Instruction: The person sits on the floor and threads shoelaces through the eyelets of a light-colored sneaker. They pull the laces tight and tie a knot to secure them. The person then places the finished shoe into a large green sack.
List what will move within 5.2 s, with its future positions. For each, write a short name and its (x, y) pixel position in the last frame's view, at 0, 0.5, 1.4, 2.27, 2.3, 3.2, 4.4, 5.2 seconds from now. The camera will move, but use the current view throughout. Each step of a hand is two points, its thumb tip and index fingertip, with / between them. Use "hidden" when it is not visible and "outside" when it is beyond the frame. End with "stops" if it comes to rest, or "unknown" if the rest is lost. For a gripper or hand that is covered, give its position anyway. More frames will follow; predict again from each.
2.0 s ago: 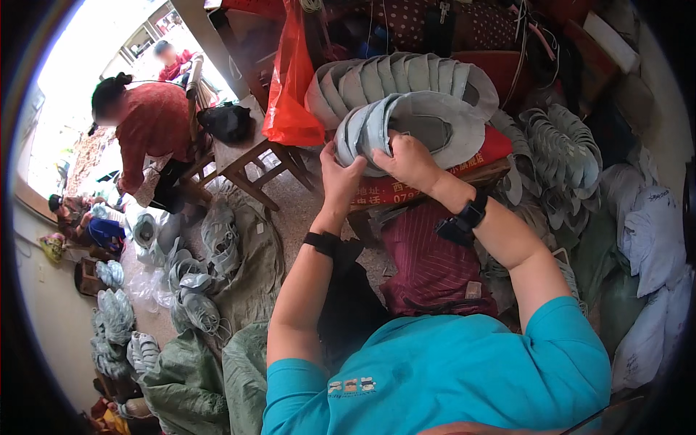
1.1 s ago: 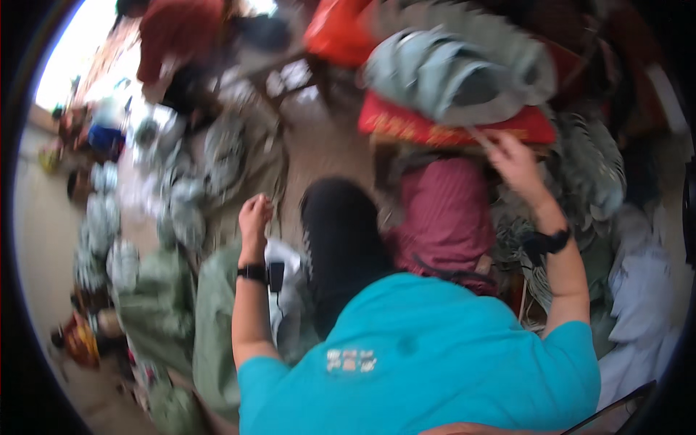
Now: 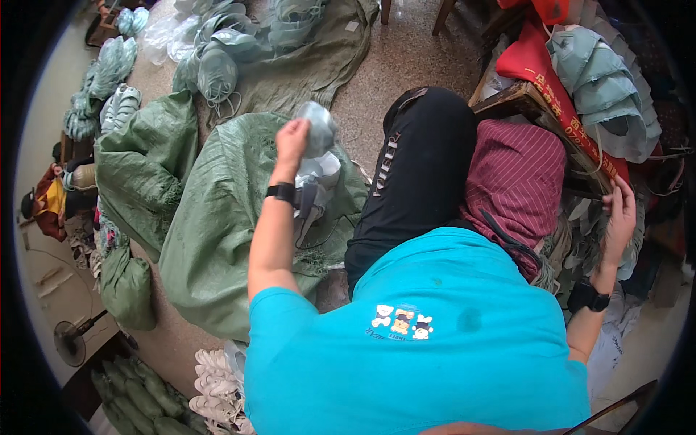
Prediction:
light blue sneaker upper: (313, 128) (423, 156) (553, 175) (528, 178) (527, 177) (503, 169) (539, 189) (539, 189)
light blue shoelace: hidden hidden hidden hidden hidden hidden (572, 232) (558, 227)
left hand: (305, 120)/(308, 120) (464, 132)/(455, 123) (546, 122)/(531, 131) (543, 144)/(533, 108) (548, 150)/(540, 106) (537, 141)/(535, 127) (540, 218)/(533, 221) (588, 272)/(572, 273)
right hand: (617, 189)/(616, 176) (489, 168)/(518, 100) (585, 202)/(588, 179) (577, 182)/(565, 172) (574, 182)/(562, 172) (515, 251)/(517, 251) (595, 252)/(595, 251) (563, 237)/(558, 228)

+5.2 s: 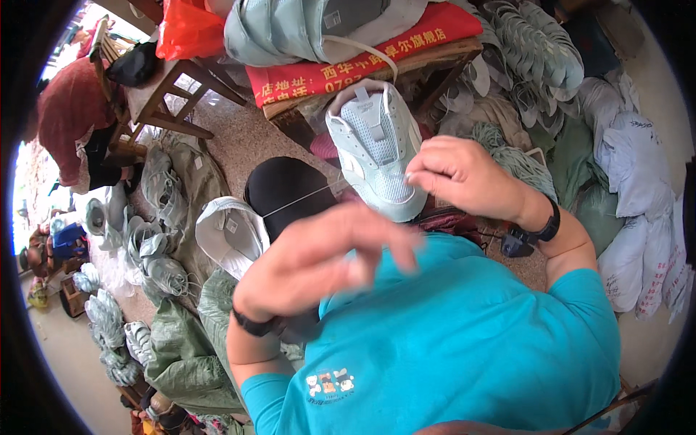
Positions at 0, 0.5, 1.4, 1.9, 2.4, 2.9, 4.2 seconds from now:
light blue shoelace: (407, 177) (403, 159) (396, 165) (392, 164) (392, 165) (382, 164) (403, 157)
left hand: (377, 275)/(403, 257) (358, 420)/(430, 406) (378, 181)/(379, 167) (382, 178)/(378, 164) (382, 179)/(375, 165) (355, 174)/(352, 172) (361, 173)/(363, 174)
right hand: (420, 180)/(411, 176) (422, 160)/(411, 153) (403, 167)/(407, 159) (396, 165)/(398, 157) (394, 169)/(394, 158) (396, 169)/(390, 157) (549, 167)/(549, 166)

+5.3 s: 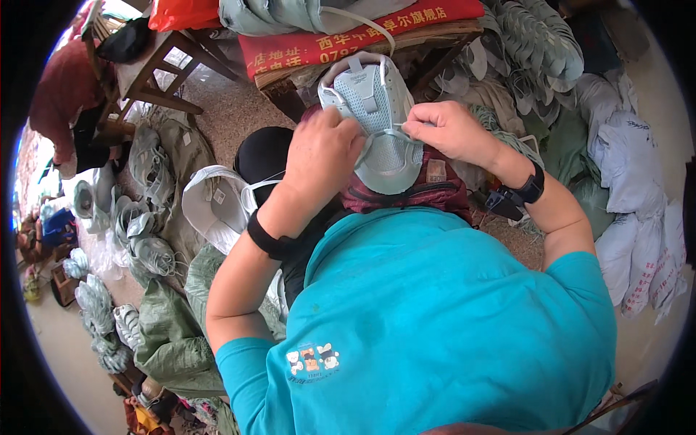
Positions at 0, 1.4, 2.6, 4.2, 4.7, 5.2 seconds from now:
light blue shoelace: (385, 133) (375, 111) (372, 111) (422, 119) (358, 122) (372, 124)
left hand: (360, 145)/(351, 139) (364, 73)/(364, 91) (351, 102)/(360, 86) (408, 230)/(405, 260) (279, 60)/(328, 87) (288, 60)/(335, 86)
right hand: (408, 126)/(418, 132) (409, 133)/(400, 111) (383, 93)/(394, 102) unknown

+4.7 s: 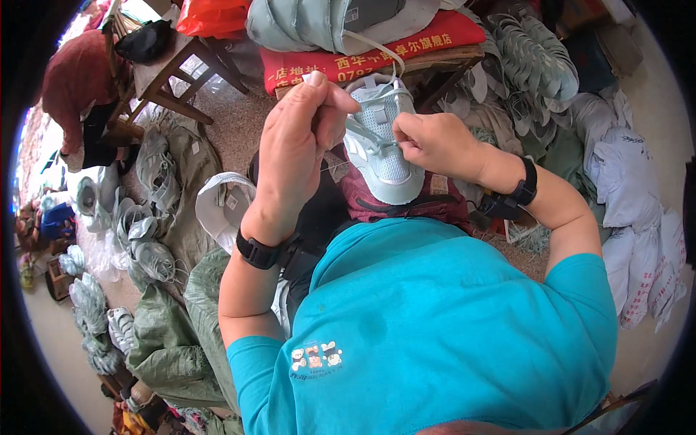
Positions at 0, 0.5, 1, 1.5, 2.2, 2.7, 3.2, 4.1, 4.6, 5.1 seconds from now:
light blue shoelace: (372, 137) (384, 140) (381, 151) (367, 145) (384, 137) (387, 141) (382, 140) (382, 147) (387, 142) (388, 140)
left hand: (310, 75)/(352, 103) (316, 76)/(355, 102) (373, 58)/(392, 113) (347, 38)/(370, 108) (177, 126)/(181, 125) (127, 200)/(129, 196) (337, 133)/(345, 133) (360, 153)/(361, 164) (358, 145)/(354, 156) (365, 144)/(358, 150)
right hand: (405, 144)/(404, 134) (420, 143)/(425, 136) (388, 172)/(391, 158) (384, 166)/(379, 157) (486, 59)/(492, 76) (576, 123)/(572, 119) (420, 130)/(417, 145) (407, 136)/(399, 120) (423, 128)/(407, 118) (415, 130)/(413, 117)

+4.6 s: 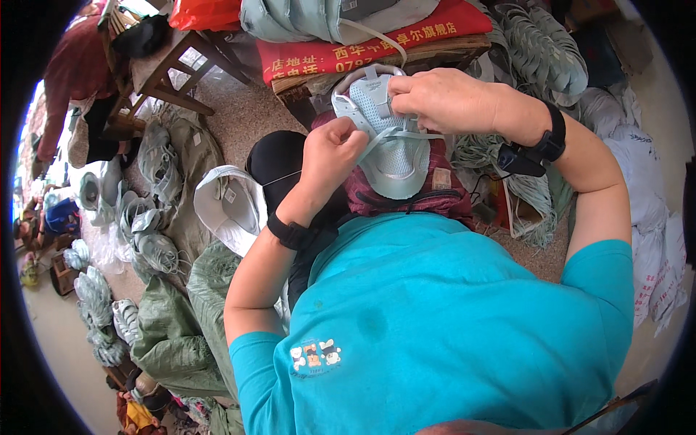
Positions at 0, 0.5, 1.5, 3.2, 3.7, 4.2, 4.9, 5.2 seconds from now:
light blue shoelace: (387, 134) (389, 132) (378, 125) (381, 123) (376, 126) (383, 122) (378, 124) (371, 128)
left hand: (358, 136)/(354, 148) (365, 136)/(357, 142) (368, 123)/(365, 126) (374, 140)/(365, 131) (358, 143)/(351, 136) (340, 125)/(328, 117) (347, 121)/(345, 116) (313, 126)/(311, 121)
right hand: (425, 120)/(408, 109) (417, 122)/(415, 108) (395, 125)/(397, 119) (399, 114)/(400, 101) (391, 117)/(393, 109) (433, 79)/(430, 69) (406, 106)/(414, 106) (392, 137)/(391, 131)

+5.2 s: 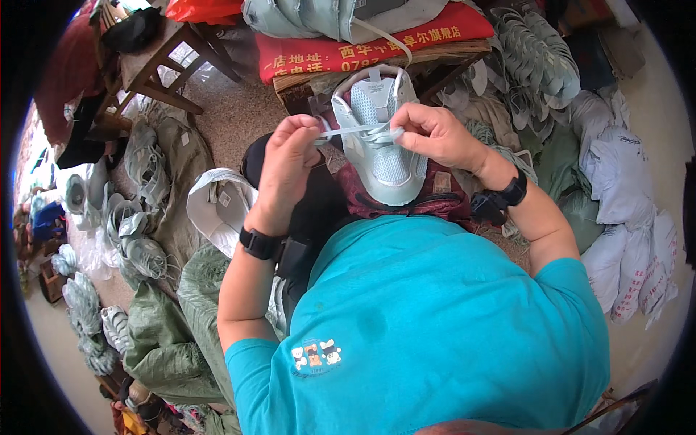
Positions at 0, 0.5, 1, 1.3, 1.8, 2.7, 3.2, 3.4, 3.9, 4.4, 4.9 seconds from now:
light blue shoelace: (375, 130) (378, 131) (381, 132) (378, 129) (388, 123) (389, 126) (389, 129) (389, 129) (385, 133) (392, 123) (385, 131)
left hand: (314, 127)/(313, 122) (299, 136)/(299, 130) (315, 135)/(315, 129) (279, 125)/(278, 118) (276, 149)/(276, 147) (125, 195)/(129, 186) (341, 156)/(342, 155) (273, 171)/(279, 173) (170, 228)/(165, 222) (159, 154)/(161, 134) (353, 125)/(357, 123)
right hand: (397, 140)/(395, 134) (403, 139)/(407, 127) (407, 125)/(394, 126) (403, 121)/(398, 113) (418, 108)/(415, 107) (548, 113)/(545, 107) (418, 111)/(415, 112) (416, 115)/(420, 115) (419, 119)/(415, 110) (432, 108)/(429, 94) (395, 124)/(404, 127)

